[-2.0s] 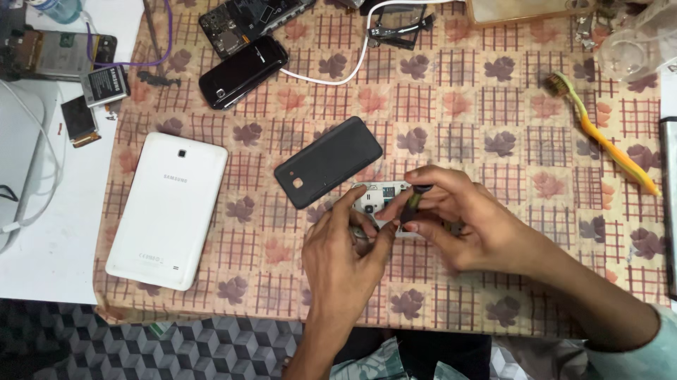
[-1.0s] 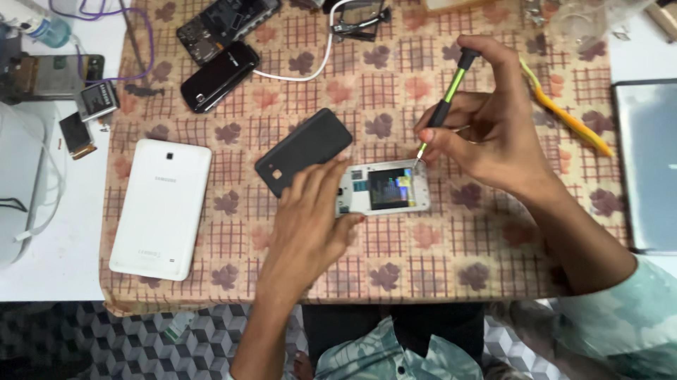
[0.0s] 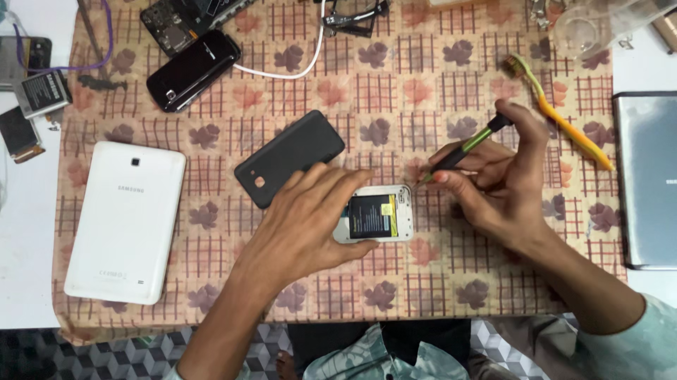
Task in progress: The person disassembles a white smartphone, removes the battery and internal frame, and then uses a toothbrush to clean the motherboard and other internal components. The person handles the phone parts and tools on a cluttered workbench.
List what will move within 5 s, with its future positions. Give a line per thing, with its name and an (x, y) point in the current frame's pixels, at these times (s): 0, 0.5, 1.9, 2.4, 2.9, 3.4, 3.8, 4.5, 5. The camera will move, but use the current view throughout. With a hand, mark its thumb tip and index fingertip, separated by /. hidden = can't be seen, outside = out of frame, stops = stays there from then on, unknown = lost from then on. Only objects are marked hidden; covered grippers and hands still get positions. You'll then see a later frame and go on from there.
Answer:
green and black screwdriver: (461, 151) (450, 153) (426, 195) (424, 181) (417, 176) (415, 169) (414, 167) (433, 153) (481, 170)
opened smartphone body with battery: (363, 214) (368, 214) (369, 244) (367, 234) (368, 225) (367, 221) (366, 218) (368, 221) (415, 187)
left hand: (373, 255)/(366, 174) (379, 253)/(367, 171) (374, 281)/(370, 195) (388, 274)/(371, 201) (397, 265)/(389, 212) (399, 255)/(392, 200) (395, 252)/(387, 204) (384, 265)/(362, 195) (411, 222)/(410, 163)
right hand: (445, 165)/(496, 106) (437, 172)/(480, 111) (415, 217)/(420, 155) (418, 212)/(423, 152) (410, 203)/(414, 143) (407, 184)/(412, 123) (408, 193)/(406, 134) (424, 174)/(444, 98) (449, 182)/(441, 175)

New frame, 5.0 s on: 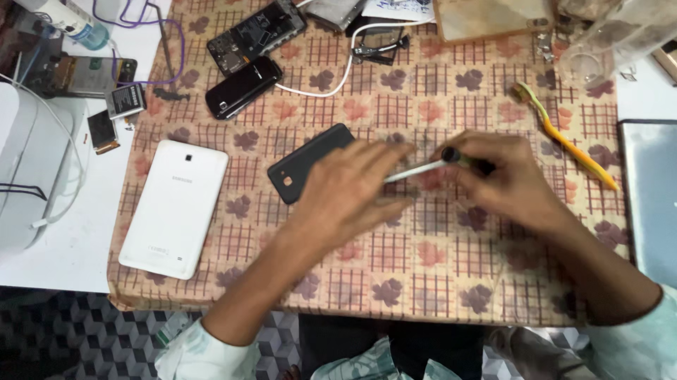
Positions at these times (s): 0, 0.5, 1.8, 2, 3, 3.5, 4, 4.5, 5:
green and black screwdriver: (471, 161) (457, 185) (536, 106) (550, 109) (541, 114) (482, 138) (477, 144) (490, 168) (469, 200)
opened smartphone body with battery: (413, 172) (417, 157) (451, 115) (462, 110) (454, 117) (417, 164) (415, 173) (419, 170) (408, 187)
left hand: (407, 199)/(406, 146) (376, 179)/(388, 167) (376, 188)/(377, 183) (424, 183)/(422, 178) (432, 181)/(431, 174) (302, 156)/(314, 150) (372, 164)/(371, 136) (353, 149)/(363, 149) (362, 159)/(356, 130)
right hand: (443, 171)/(437, 166) (451, 181)/(439, 155) (490, 117)/(483, 115) (502, 111)/(496, 111) (495, 122)/(487, 120) (453, 160)/(444, 154) (446, 166)/(441, 155) (455, 173)/(456, 162) (440, 192)/(440, 184)

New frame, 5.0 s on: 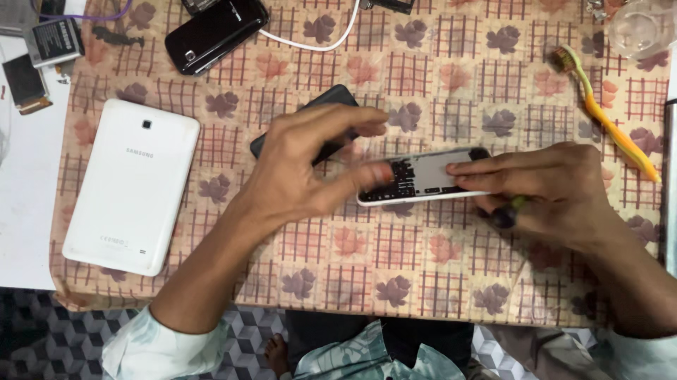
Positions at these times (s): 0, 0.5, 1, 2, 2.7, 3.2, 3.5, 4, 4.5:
green and black screwdriver: (512, 209) (506, 124) (458, 153) (503, 138) (491, 164) (460, 193) (443, 201) (439, 176) (439, 175)
opened smartphone body with battery: (423, 176) (418, 216) stops
left hand: (391, 162)/(383, 118) (385, 203)/(386, 188) (395, 262)/(397, 185) (399, 239)/(387, 178) (383, 169)/(407, 149) (301, 158)/(315, 140) (278, 146)/(304, 127) (405, 252)/(368, 184) (428, 258)/(364, 180)
right hand: (475, 195)/(475, 186) (493, 175)/(482, 111) (443, 180)/(461, 132) (475, 155)/(558, 95) (465, 178)/(558, 122) (447, 215)/(494, 162) (429, 228)/(459, 185) (424, 190)/(452, 147) (424, 209)/(441, 152)

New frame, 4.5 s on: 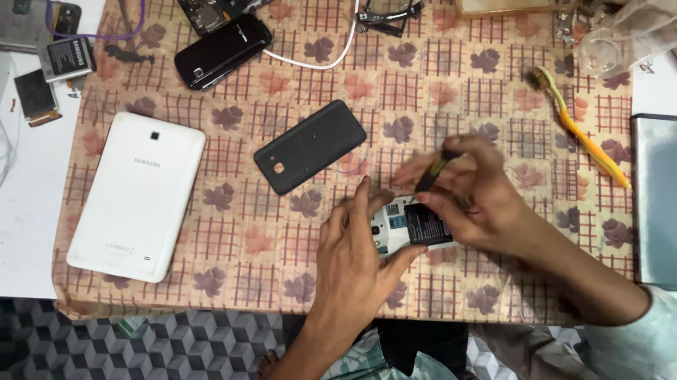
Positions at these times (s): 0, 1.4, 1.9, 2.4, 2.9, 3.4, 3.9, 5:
green and black screwdriver: (433, 174) (428, 179) (430, 176) (430, 183) (434, 182) (462, 171) (472, 178) (504, 125)
opened smartphone body with battery: (415, 223) (415, 223) (413, 224) (415, 225) (415, 226) (420, 233) (423, 238) (418, 229)
left hand: (423, 253)/(364, 180) (423, 251)/(383, 195) (423, 253)/(381, 196) (423, 253)/(380, 195) (424, 255)/(379, 195) (418, 254)/(374, 195) (428, 241)/(381, 183) (330, 179)/(311, 130)
right hand: (419, 206)/(435, 152) (419, 201)/(437, 140) (423, 205)/(432, 140) (423, 203)/(435, 144) (424, 210)/(439, 144) (443, 192)/(486, 113) (453, 202)/(503, 116) (483, 141)/(545, 72)

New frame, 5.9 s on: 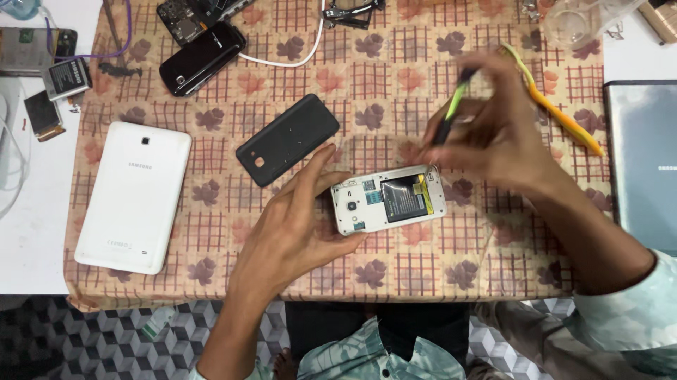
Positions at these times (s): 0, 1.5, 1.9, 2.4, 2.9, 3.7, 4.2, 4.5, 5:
green and black screwdriver: (449, 116) (480, 101) (453, 149) (447, 147) (437, 162) (444, 156) (448, 148) (464, 157) (462, 162)
opened smartphone body with battery: (388, 198) (393, 194) (390, 211) (378, 196) (372, 183) (376, 182) (384, 195) (393, 189) (393, 207)
left hand: (364, 239)/(326, 147) (345, 193)/(348, 187) (335, 190)/(353, 199) (317, 179)/(340, 185) (308, 174)/(330, 171) (302, 169)/(338, 160) (315, 192)/(341, 186) (334, 213)/(353, 193) (380, 237)/(375, 203)
right hand: (429, 146)/(445, 69) (466, 116)/(449, 97) (432, 181)/(419, 171) (429, 177)/(417, 169) (424, 151)/(411, 172) (432, 151)/(412, 152) (447, 177)/(425, 177) (452, 184)/(434, 180) (456, 217)/(441, 205)

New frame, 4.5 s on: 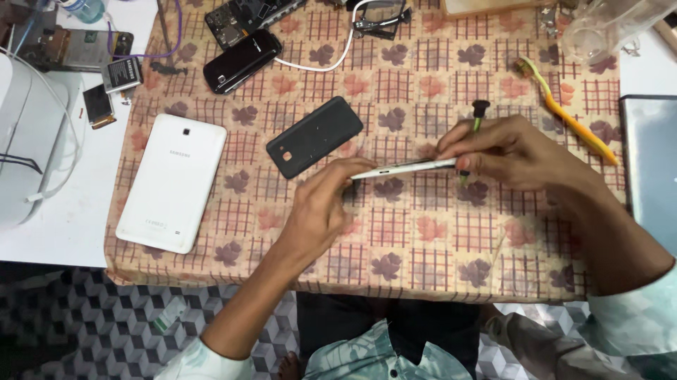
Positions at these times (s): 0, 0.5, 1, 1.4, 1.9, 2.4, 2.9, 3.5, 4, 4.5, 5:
green and black screwdriver: (472, 142) (470, 147) (465, 149) (439, 161) (452, 158) (430, 173) (445, 153) (524, 109) (447, 172) (440, 180) (426, 196)
opened smartphone body with battery: (404, 169) (403, 187) (405, 189) (398, 189) (392, 187) (389, 186) (392, 187) (396, 183) (397, 200) (396, 196) (395, 214)
white plastic inner phone frame: hidden (402, 180) (405, 183) (398, 187) (392, 188) (389, 187) (393, 186) (385, 175) (412, 103) (422, 118) (416, 132)
left hand: (348, 186)/(367, 168) (389, 212)/(387, 180) (385, 226)/(391, 192) (379, 228)/(384, 190) (373, 220)/(379, 160) (369, 220)/(376, 151) (371, 216)/(380, 159) (367, 212)/(356, 146) (399, 146)/(370, 80) (404, 156)/(399, 89) (398, 165)/(400, 96)
right hand: (459, 168)/(442, 165) (462, 199)/(448, 188) (459, 212)/(442, 194) (420, 207)/(415, 176) (423, 188)/(421, 184) (409, 199)/(407, 181) (421, 188)/(420, 178) (468, 128)/(472, 128) (422, 233)/(417, 186) (426, 230)/(411, 191) (420, 240)/(407, 208)

